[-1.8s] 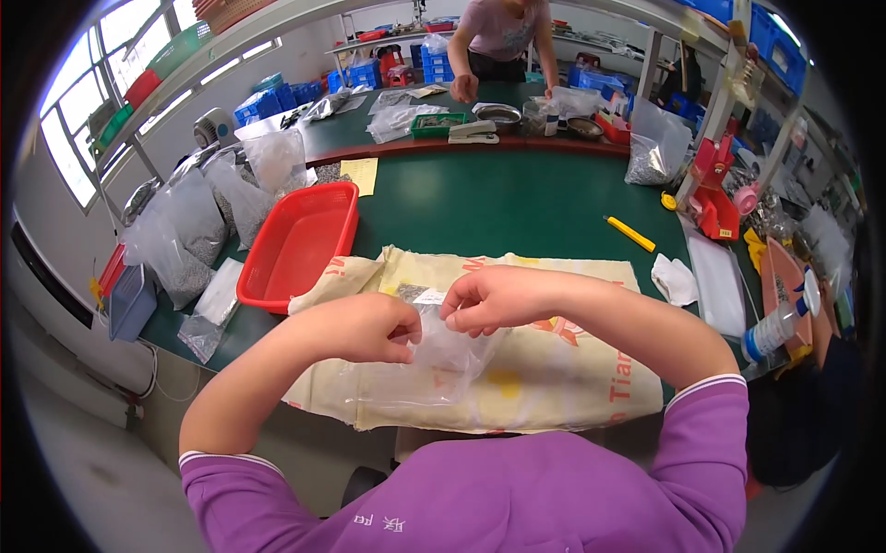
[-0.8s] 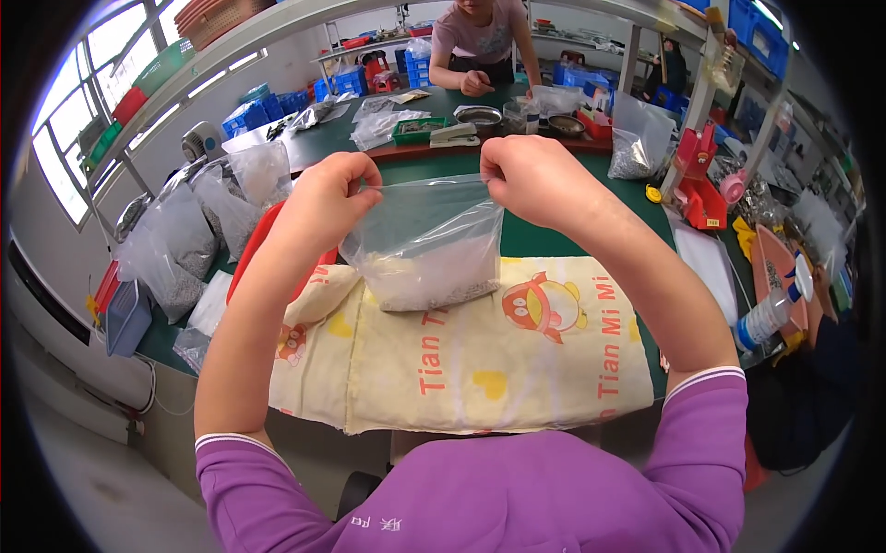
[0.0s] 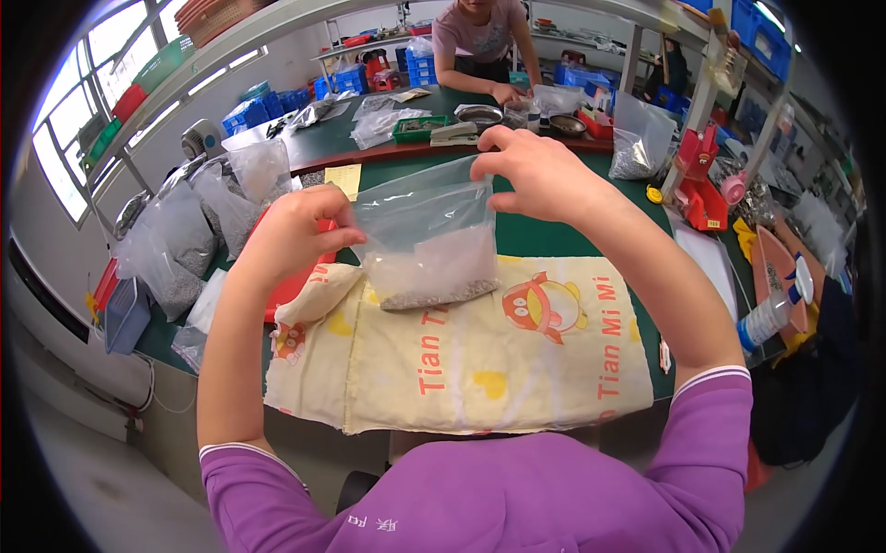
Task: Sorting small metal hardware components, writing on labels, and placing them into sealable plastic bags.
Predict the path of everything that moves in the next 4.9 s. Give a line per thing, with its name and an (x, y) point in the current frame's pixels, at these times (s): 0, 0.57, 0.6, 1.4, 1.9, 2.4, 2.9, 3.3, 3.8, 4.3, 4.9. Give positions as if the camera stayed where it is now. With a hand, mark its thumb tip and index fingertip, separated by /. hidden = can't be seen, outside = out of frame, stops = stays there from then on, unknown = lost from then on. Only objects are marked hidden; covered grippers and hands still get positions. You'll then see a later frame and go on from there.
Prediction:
clear bag of metal parts with paper label: (429, 242) (437, 225) (439, 225) (462, 177) (460, 233) (467, 225) (462, 246) (463, 246) (463, 232) (412, 266) (467, 235)
left hand: (357, 240)/(339, 228) (341, 206)/(321, 201) (345, 201)/(325, 197) (367, 135)/(362, 137) (389, 202)/(377, 171) (412, 197)/(414, 200) (399, 201)/(398, 196) (403, 203)/(404, 189) (385, 201)/(377, 208) (386, 285)/(402, 256) (394, 187)/(419, 198)
right hand: (502, 193)/(487, 178) (519, 161)/(519, 155) (521, 153)/(522, 147) (553, 117)/(557, 102) (519, 214)/(524, 179) (518, 206)/(509, 207) (527, 227)/(510, 219) (529, 225)/(516, 218) (516, 218)/(508, 212) (448, 290)/(432, 265) (527, 186)/(509, 198)

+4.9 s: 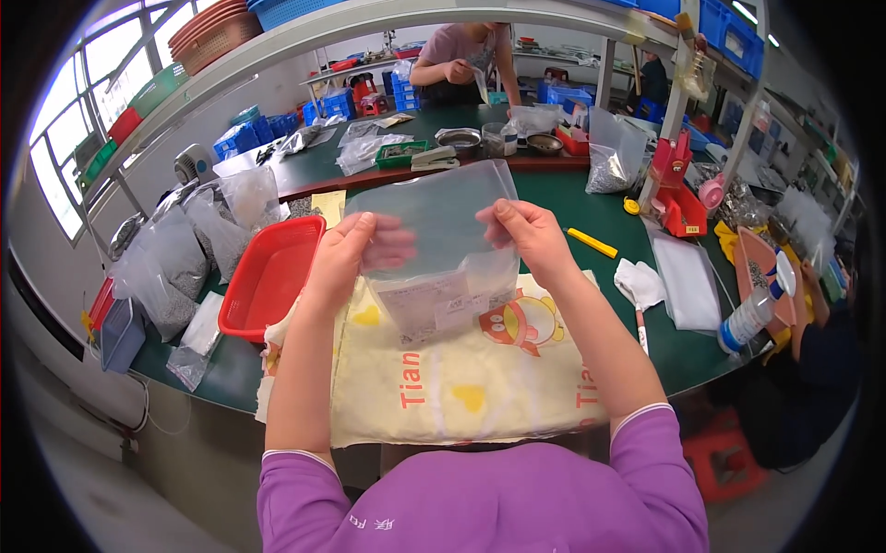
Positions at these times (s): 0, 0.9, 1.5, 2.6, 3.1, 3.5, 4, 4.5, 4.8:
clear bag of metal parts with paper label: (440, 256) (457, 252) (467, 251) (466, 253) (479, 260) (469, 271) stops
left hand: (370, 214)/(395, 223) (390, 233)/(404, 241) (394, 231)/(404, 240) (408, 253)/(405, 242) (482, 231)/(488, 192) (498, 243)/(484, 227) (487, 249)/(480, 238) (491, 251)/(483, 238) (493, 253)/(479, 245)
right hand: (495, 206)/(479, 219) (515, 217)/(506, 219) (542, 215)/(530, 227) (514, 257)/(512, 237) (509, 257)/(513, 238) (508, 255)/(513, 236) (507, 255)/(513, 230) (505, 264)/(512, 255) (506, 265)/(512, 252)

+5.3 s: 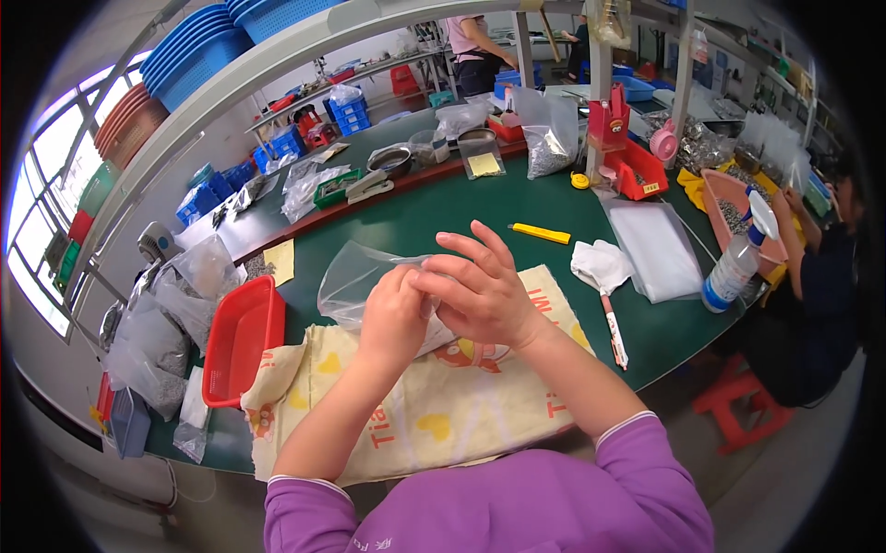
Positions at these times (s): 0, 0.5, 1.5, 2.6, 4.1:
clear bag of metal parts with paper label: (371, 283) (384, 294) (388, 292) (389, 294) (399, 288)
left hand: (427, 295)/(425, 290) (429, 309)/(426, 307) (434, 317)/(432, 312) (434, 319)/(432, 311) (337, 300)/(346, 302)
right hand: (447, 291)/(416, 286) (448, 295)/(444, 285) (447, 298)/(447, 293) (448, 301)/(447, 294) (467, 259)/(468, 253)

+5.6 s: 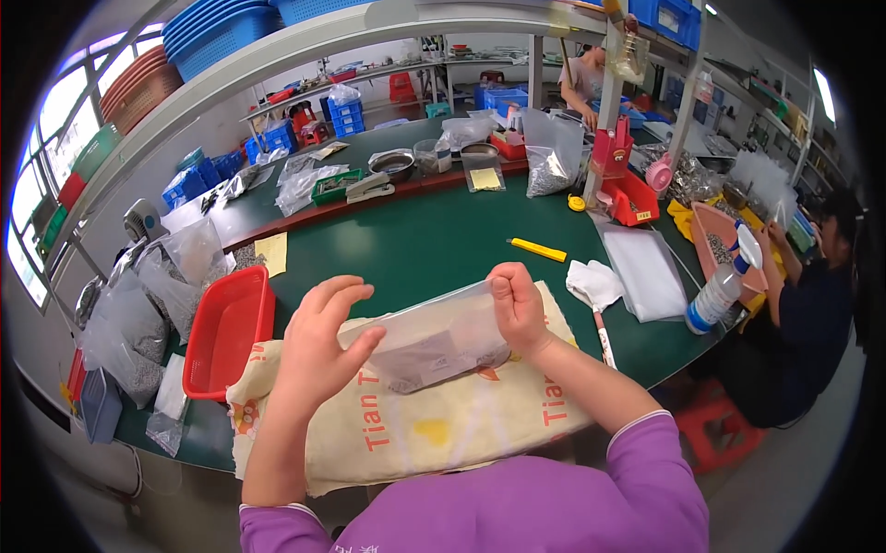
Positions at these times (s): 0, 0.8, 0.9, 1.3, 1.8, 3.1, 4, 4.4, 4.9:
clear bag of metal parts with paper label: (436, 339) (447, 316) (444, 292) (424, 247) (382, 245) (362, 276) (360, 268) (355, 280) (316, 183)
white stapler: (368, 187) (368, 187) (368, 187) (368, 187) (368, 187) (324, 220) (443, 227) (462, 239) (462, 239)
left hand: (378, 326)/(366, 295) (442, 279)/(440, 294) (438, 257)/(435, 271) (395, 246)/(389, 248) (365, 238)/(363, 249) (364, 262)/(357, 271) (348, 269)/(345, 271) (371, 266)/(394, 270) (342, 311)/(326, 299)
right hand: (495, 280)/(491, 280) (498, 259)/(471, 258) (479, 256)/(461, 258) (448, 226)/(441, 235) (403, 204)/(397, 219) (325, 234)/(334, 224) (445, 237)/(450, 225) (380, 264)/(369, 244) (323, 162)/(330, 167)

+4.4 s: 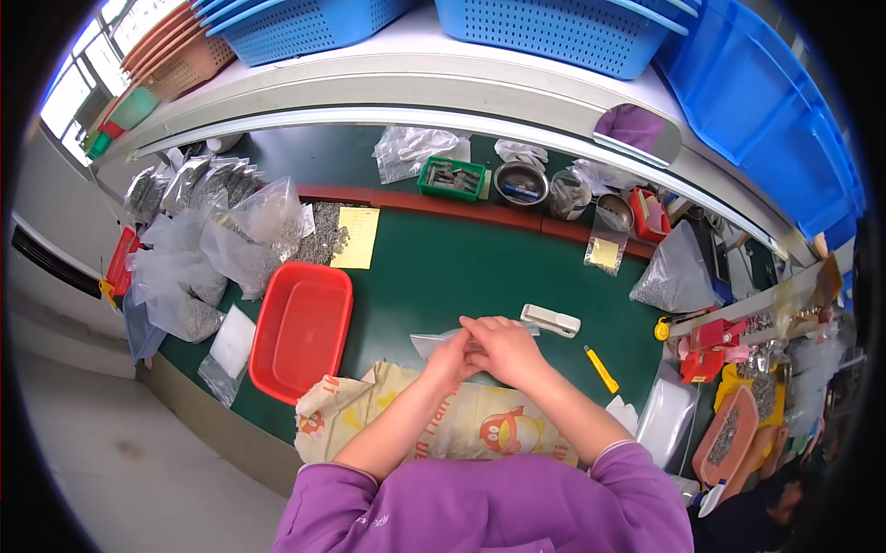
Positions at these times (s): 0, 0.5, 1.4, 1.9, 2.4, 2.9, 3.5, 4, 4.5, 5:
clear bag of metal parts with paper label: (443, 343) (438, 227) (515, 171) (365, 200) (328, 214) stops
large clear bag of shiny metal parts: (269, 221) (269, 221) (269, 221) (269, 221) (269, 221) (258, 212) (369, 280) (486, 318) (477, 335) (483, 317)
left hand: (462, 328)/(481, 336) (419, 334)/(408, 313) (421, 335)/(410, 311) (424, 335)/(413, 311) (429, 334)/(416, 309) (434, 331)/(420, 307) (426, 328)/(415, 306) (437, 339)/(437, 328) (461, 339)/(454, 307) (455, 281)/(460, 275)
right hand: (471, 355)/(469, 325) (452, 203)/(459, 205) (529, 157)/(532, 158) (374, 177)/(379, 181) (311, 199)/(301, 172) (263, 190)/(271, 186) (391, 249)/(401, 252) (491, 351)/(504, 353) (492, 342)/(486, 327) (586, 304)/(592, 290)

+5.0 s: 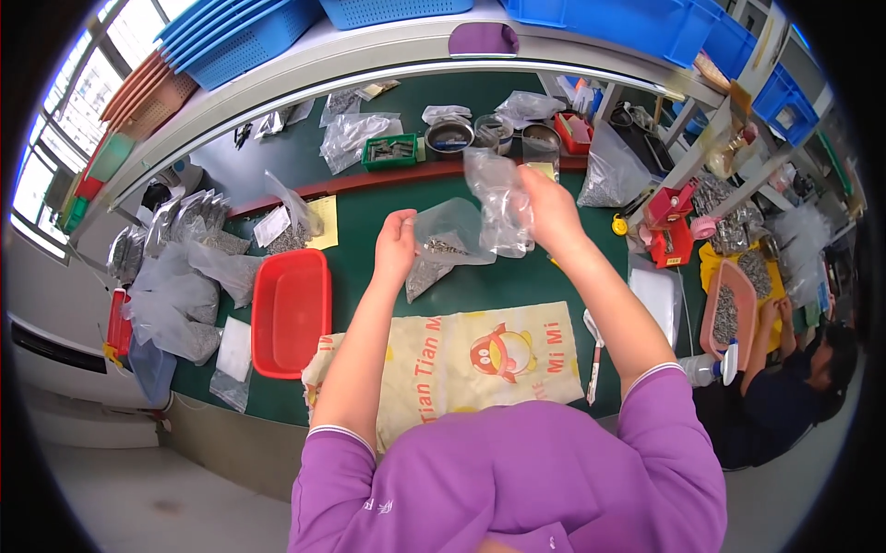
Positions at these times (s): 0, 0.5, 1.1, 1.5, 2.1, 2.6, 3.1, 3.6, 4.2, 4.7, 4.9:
clear bag of metal parts with paper label: (293, 207) (293, 207) (293, 207) (293, 207) (293, 207) (293, 207) (293, 207) (293, 207) (293, 207) (281, 187) (278, 223)
large clear bag of shiny metal parts: (440, 246) (426, 254) (422, 236) (441, 280) (453, 289) stops
small crumpled clear bag of parts: (500, 203) (574, 274) (574, 274) (574, 274) (574, 274) (574, 274) (574, 274) (574, 274) (574, 274) (574, 274) hidden
yellow printed cloth: (446, 365) (446, 365) (446, 365) (446, 365) (440, 353) (447, 357) (440, 350) (438, 361) (413, 376) stops
left hand: (404, 220)/(409, 215) (398, 255)/(391, 244) (356, 211)/(365, 198) (380, 248)/(385, 244) (380, 345)/(368, 321) (435, 395)/(432, 377) (495, 464)/(503, 458) (510, 460)/(520, 449) (417, 324)/(424, 321) (417, 331)/(421, 325) (408, 325)/(415, 322)
right hand: (516, 196)/(517, 183) (521, 253)/(496, 221) (477, 212)/(494, 208) (480, 244)/(489, 238) (537, 350)/(543, 325) (587, 353)/(587, 340) (563, 345)/(565, 341) (585, 418)/(575, 418) (326, 225)/(331, 219) (280, 149)/(291, 145) (284, 171)/(294, 166)

